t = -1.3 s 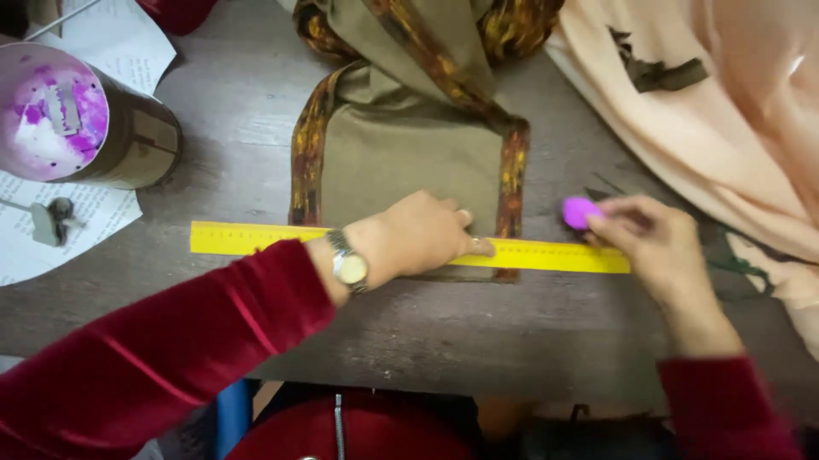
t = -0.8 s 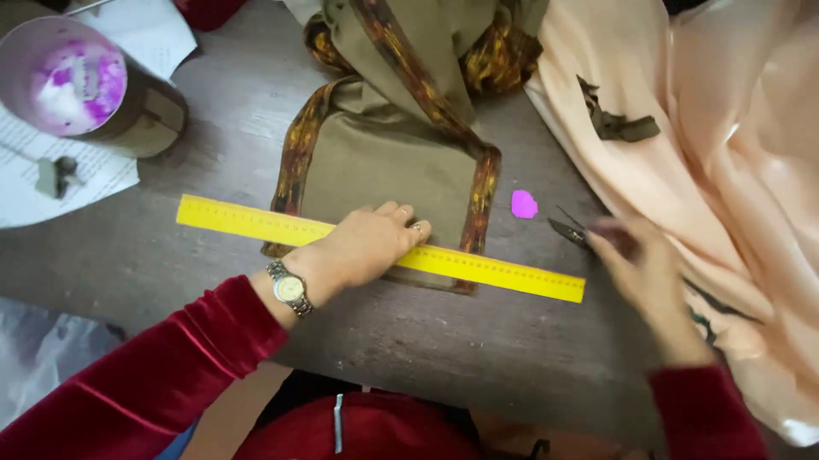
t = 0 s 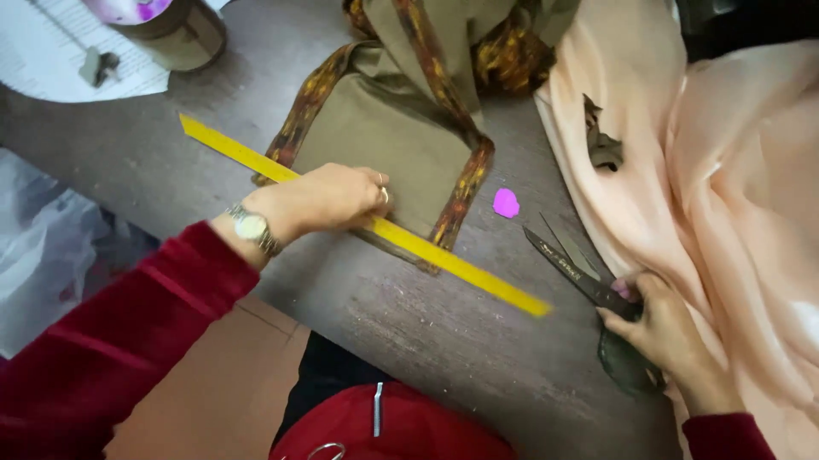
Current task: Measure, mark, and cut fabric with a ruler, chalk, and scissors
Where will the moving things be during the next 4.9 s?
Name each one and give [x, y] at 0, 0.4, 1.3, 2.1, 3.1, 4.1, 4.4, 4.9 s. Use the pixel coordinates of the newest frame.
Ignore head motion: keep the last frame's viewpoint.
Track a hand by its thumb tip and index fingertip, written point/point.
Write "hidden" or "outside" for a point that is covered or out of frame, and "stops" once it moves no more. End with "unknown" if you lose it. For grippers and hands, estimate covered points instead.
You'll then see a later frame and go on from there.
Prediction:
yellow ruler: [363, 217] [375, 294] [350, 287] stops
green-handled tailor's scissors: [604, 296] [615, 268] [389, 245] [440, 272] [422, 258] [396, 253] [388, 250] [407, 257]
left hand: [369, 222]/[371, 224] [379, 289]/[375, 287] [426, 203]/[451, 236] [375, 240]/[393, 262] [382, 232]/[394, 248] [406, 255]/[405, 266] stops
right hand: [601, 315]/[619, 293] [622, 295]/[641, 274] [493, 290]/[482, 261] [550, 301]/[534, 331] [534, 304]/[511, 318] [516, 298]/[516, 326] stops

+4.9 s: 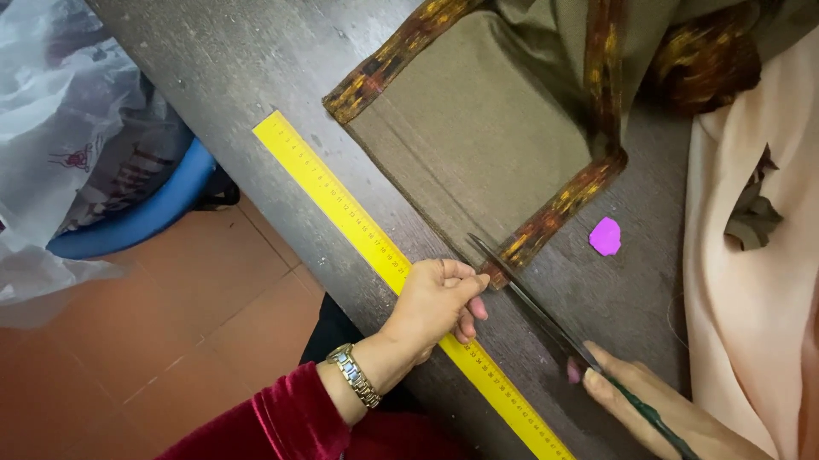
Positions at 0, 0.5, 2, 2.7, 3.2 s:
green-handled tailor's scissors: [576, 349] [577, 349] [576, 339] [582, 341] [561, 326]
left hand: [488, 276]/[482, 287] [488, 276]/[486, 288] [428, 248]/[444, 238] stops
right hand: [586, 373]/[571, 387] [575, 368]/[570, 390] [577, 358]/[584, 384] [579, 359]/[584, 388] [554, 340]/[571, 364]

